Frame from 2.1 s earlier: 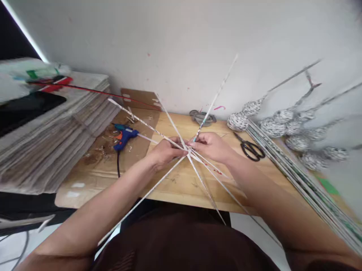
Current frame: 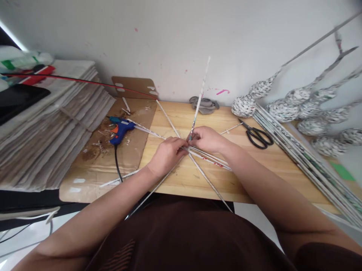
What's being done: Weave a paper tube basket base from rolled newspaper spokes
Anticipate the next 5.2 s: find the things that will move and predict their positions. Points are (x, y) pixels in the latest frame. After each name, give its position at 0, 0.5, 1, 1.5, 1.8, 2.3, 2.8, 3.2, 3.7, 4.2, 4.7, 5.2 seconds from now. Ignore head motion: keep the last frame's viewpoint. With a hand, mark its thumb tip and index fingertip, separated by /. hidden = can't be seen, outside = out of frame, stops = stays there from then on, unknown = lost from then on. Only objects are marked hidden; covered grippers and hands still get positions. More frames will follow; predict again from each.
right hand: (190, 144)/(188, 143) (187, 143)/(187, 143) (187, 142)/(186, 142) (186, 140)/(186, 141) (188, 139)/(186, 140) (199, 151)/(203, 154) (200, 151)/(201, 152) (201, 151)/(199, 151) (200, 151)/(195, 147) (196, 150)/(195, 148) (198, 149)/(193, 149) (197, 151)/(195, 148)

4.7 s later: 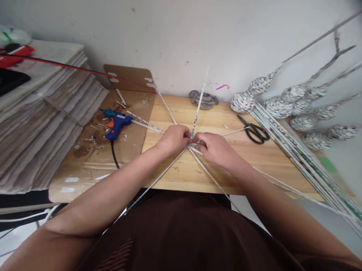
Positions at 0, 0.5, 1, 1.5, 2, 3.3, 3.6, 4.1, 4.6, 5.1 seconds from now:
left hand: (190, 141)/(190, 141) (190, 140)/(190, 142) (193, 137)/(191, 138) (193, 140)/(191, 140) (191, 140)/(190, 141) (190, 139)/(184, 143) (190, 140)/(184, 144) (190, 146)/(187, 151) (186, 143)/(181, 147) (185, 143)/(179, 147)
right hand: (199, 145)/(194, 144) (198, 146)/(197, 143) (198, 156)/(195, 146) (188, 148)/(189, 149) (186, 150)/(186, 148) (187, 147)/(187, 145) (188, 140)/(187, 143) (190, 141)/(188, 145) (198, 141)/(192, 143) (204, 141)/(199, 155)

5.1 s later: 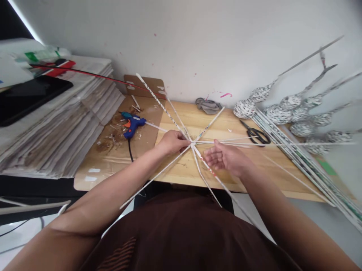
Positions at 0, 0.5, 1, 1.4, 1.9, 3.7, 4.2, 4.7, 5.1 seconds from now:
blue hot glue gun: (134, 122) (134, 122) (134, 122) (134, 122) (134, 122) (273, 83) (229, 139) (215, 144) (216, 145)
left hand: (193, 143)/(188, 146) (188, 145)/(185, 144) (168, 150)/(163, 151) (167, 148)/(163, 145) (187, 147)/(185, 145) unknown
right hand: (210, 141)/(206, 154) (193, 146)/(189, 146) (192, 145)/(190, 147) (193, 145)/(191, 148) (193, 146)/(191, 149) (235, 64)/(232, 57) (216, 145)/(215, 149) (205, 152)/(204, 153) (207, 152)/(206, 154)

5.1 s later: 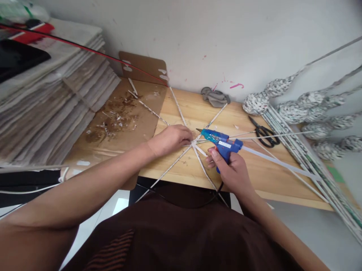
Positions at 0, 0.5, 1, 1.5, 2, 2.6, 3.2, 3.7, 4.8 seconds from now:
blue hot glue gun: (222, 144) (220, 150) (219, 151) (219, 151) (218, 151) (218, 150) (217, 155) (226, 148) (189, 119)
right hand: (212, 151)/(209, 153) (212, 159)/(215, 168) (211, 161)/(211, 164) (210, 160)/(210, 163) (209, 161)/(209, 163) (209, 159)/(210, 159) (210, 163)/(211, 161) (216, 154)/(214, 157) (189, 114)/(167, 131)

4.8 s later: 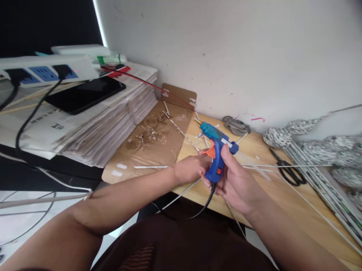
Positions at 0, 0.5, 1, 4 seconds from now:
star-shaped newspaper tube basket base: hidden (210, 162) (213, 164) (216, 165)
blue hot glue gun: (219, 145) (181, 138) (155, 127) (168, 134)
right hand: (224, 143)/(200, 153) (180, 135)/(170, 145) (154, 122)/(146, 125) unknown

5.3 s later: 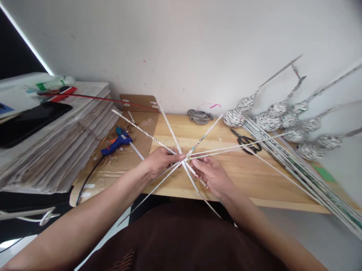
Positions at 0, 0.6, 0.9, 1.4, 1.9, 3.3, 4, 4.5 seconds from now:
right hand: (192, 160)/(192, 161) (192, 156)/(196, 157) (190, 154)/(194, 157) (187, 154)/(189, 157) (193, 155)/(192, 159) (197, 172)/(188, 170) (193, 162)/(191, 162) (197, 157)/(200, 154)

